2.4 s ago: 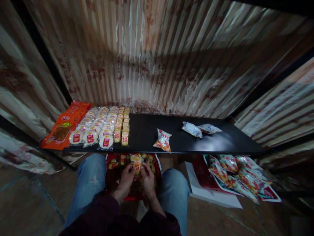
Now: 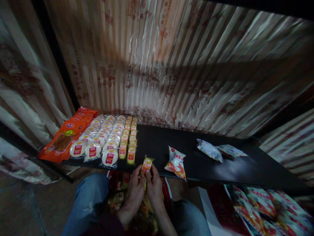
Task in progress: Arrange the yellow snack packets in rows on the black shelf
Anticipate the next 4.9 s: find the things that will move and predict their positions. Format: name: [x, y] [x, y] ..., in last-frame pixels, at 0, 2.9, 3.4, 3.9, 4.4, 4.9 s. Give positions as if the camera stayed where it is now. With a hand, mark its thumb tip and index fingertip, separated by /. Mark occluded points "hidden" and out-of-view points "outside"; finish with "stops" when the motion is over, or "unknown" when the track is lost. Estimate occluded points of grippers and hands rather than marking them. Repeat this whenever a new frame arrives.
yellow snack packet: [146, 167] hidden [139, 123] stops

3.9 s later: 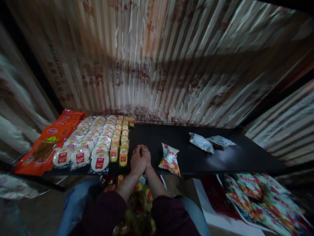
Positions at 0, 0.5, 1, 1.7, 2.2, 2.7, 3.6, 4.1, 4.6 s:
yellow snack packet: hidden hidden hidden [137, 185] [136, 194] [134, 194] [139, 193] [140, 193] [136, 200]
left hand: [143, 154]/[142, 149] [139, 194]/[141, 183] [132, 188]/[134, 177] [135, 194]/[136, 191] [132, 201]/[136, 200] [131, 201]/[134, 200] [140, 212]/[139, 195] [138, 209]/[137, 193] [133, 206]/[135, 188]
right hand: [140, 153]/[136, 150] [139, 188]/[133, 176] [144, 187]/[141, 176] [142, 190]/[141, 180] [144, 195]/[143, 186] [142, 196]/[139, 189] [139, 200]/[138, 193] [144, 198]/[143, 188] [140, 199]/[141, 191]

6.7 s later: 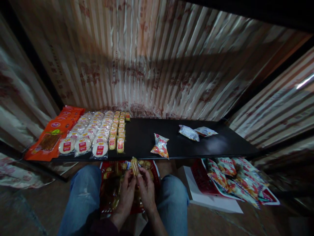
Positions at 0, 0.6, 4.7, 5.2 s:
yellow snack packet: [135, 167] [136, 154] [128, 120] [128, 120]
left hand: [134, 177]/[134, 170] [136, 166]/[134, 157] unknown
right hand: [139, 175]/[138, 169] [137, 158]/[137, 156] [131, 125]/[130, 122] [131, 127]/[130, 123]

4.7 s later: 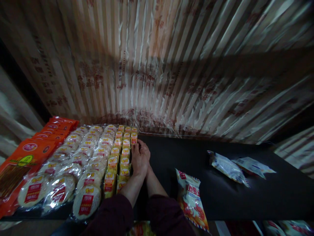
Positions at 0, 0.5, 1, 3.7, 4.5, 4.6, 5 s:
right hand: [137, 147]/[136, 141] [138, 150]/[137, 144] [142, 172]/[136, 165] outside outside outside outside

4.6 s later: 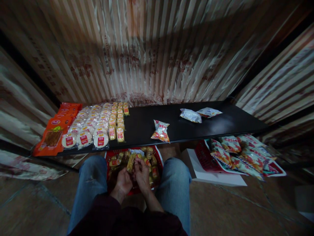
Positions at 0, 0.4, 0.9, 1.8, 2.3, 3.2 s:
yellow snack packet: [130, 163] [131, 161] [133, 161] [134, 159] [134, 148] [134, 123]
left hand: [130, 167]/[134, 166] [130, 165]/[129, 161] [131, 166]/[130, 160] [129, 167]/[131, 161] [130, 155]/[132, 151] [134, 132]/[133, 128]
right hand: [137, 162]/[135, 160] [136, 162]/[134, 159] [136, 163]/[136, 160] [137, 163]/[137, 158] [136, 152]/[137, 148] [136, 127]/[137, 124]

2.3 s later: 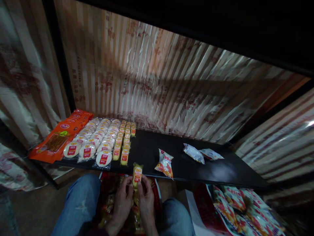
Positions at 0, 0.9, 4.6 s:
yellow snack packet: [137, 176] [141, 148] [134, 133]
left hand: [132, 184]/[134, 179] [140, 157]/[138, 152] [139, 140]/[136, 135]
right hand: [139, 182]/[139, 176] [142, 152]/[143, 149] [135, 135]/[135, 133]

